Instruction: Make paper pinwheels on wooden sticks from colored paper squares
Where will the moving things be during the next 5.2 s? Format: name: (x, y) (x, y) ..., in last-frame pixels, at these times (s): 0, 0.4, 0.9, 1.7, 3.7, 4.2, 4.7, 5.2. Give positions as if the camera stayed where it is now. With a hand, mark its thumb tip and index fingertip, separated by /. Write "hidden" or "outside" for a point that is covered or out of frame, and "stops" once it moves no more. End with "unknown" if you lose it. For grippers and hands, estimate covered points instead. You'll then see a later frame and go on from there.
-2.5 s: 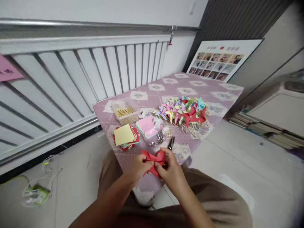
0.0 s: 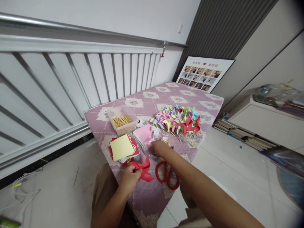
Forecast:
red paper pinwheel: (142, 170) (142, 169) (141, 169) (149, 173) (164, 177) stops
silver thumbtack: hidden hidden (159, 151) (167, 180) hidden hidden hidden hidden
left hand: (141, 169)/(142, 169) (141, 169)/(142, 170) (141, 169)/(141, 168) (148, 172)/(148, 174) (163, 178)/(161, 184) (162, 182)/(163, 186) (163, 183)/(163, 186) (160, 181)/(163, 181)

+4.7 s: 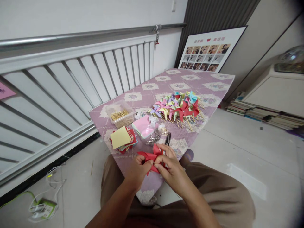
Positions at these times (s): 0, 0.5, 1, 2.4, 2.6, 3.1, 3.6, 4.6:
red paper pinwheel: (152, 158) (152, 158) (152, 157) (153, 165) (154, 166) (153, 166) (152, 164) (147, 158)
left hand: (152, 161)/(152, 164) (151, 160)/(154, 160) (150, 160)/(154, 160) (145, 166)/(149, 165) (145, 167)/(149, 167) (146, 169)/(148, 168) (148, 166)/(150, 163) (145, 159)/(146, 157)
right hand: (157, 162)/(157, 167) (156, 161)/(155, 166) (152, 160)/(158, 161) (151, 163)/(153, 166) (152, 165)/(153, 166) (152, 164)/(153, 166) (150, 162)/(149, 163) (145, 156)/(143, 158)

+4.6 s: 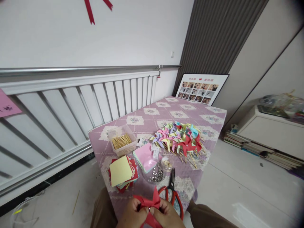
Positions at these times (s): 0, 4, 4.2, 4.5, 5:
red paper pinwheel: (150, 208) hidden hidden (136, 192) (92, 196)
silver thumbtack: (150, 209) hidden hidden (135, 191) hidden
thin wooden stick: hidden hidden (121, 140) (125, 171) (124, 185)
right hand: (150, 207)/(146, 207) (124, 132)/(125, 132) (127, 141)/(126, 144) (128, 175)/(129, 179) (129, 192)/(131, 196)

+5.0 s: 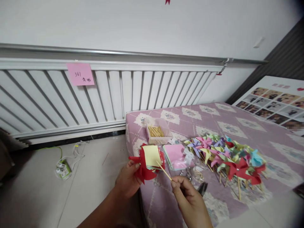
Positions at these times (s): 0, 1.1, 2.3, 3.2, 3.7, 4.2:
red paper pinwheel: (142, 167) (144, 169) (151, 172) (153, 175) (155, 175) (156, 176)
thin wooden stick: (166, 173) (169, 177) (170, 187) (168, 190) (168, 190) (167, 192)
left hand: (141, 164)/(144, 160) (143, 165)/(143, 161) (150, 168)/(149, 163) (152, 171)/(152, 166) unknown
right hand: (172, 181)/(171, 186) (174, 179)/(174, 179) (175, 176)/(171, 175) (172, 177)/(167, 173) (171, 177)/(167, 173) (167, 178)/(165, 175)

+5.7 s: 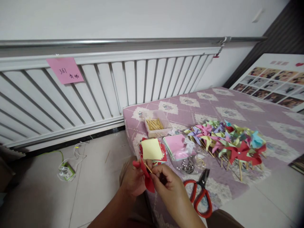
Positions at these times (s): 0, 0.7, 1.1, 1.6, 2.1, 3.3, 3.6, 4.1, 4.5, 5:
red paper pinwheel: (146, 174) (143, 174) (143, 174) (147, 174) (147, 172) (146, 173) (145, 174) (144, 173) (144, 173) (151, 168)
thin wooden stick: (153, 175) (151, 175) (152, 175) (153, 176) (155, 174) (152, 175) (152, 175) (151, 174) (151, 174) (161, 178)
left hand: (144, 169)/(146, 169) (139, 170)/(143, 171) (141, 169)/(142, 169) (142, 171)/(141, 169) (143, 168)/(144, 168) (143, 168)/(144, 169) (142, 167)/(143, 170) (142, 168)/(142, 169) (142, 168)/(142, 169) (149, 165)/(147, 165)

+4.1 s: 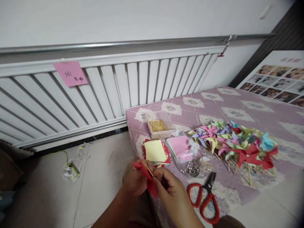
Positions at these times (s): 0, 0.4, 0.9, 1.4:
red paper pinwheel: (148, 176) (147, 176) (155, 170) (161, 167)
thin wooden stick: (154, 177) (154, 177) (165, 181) (167, 192)
left hand: (145, 170)/(146, 172) (145, 170)/(145, 171) (152, 167)/(150, 167) (160, 164)/(160, 164)
right hand: (154, 177)/(154, 183) (154, 177)/(154, 183) (156, 175)/(158, 181) (160, 172)/(160, 175)

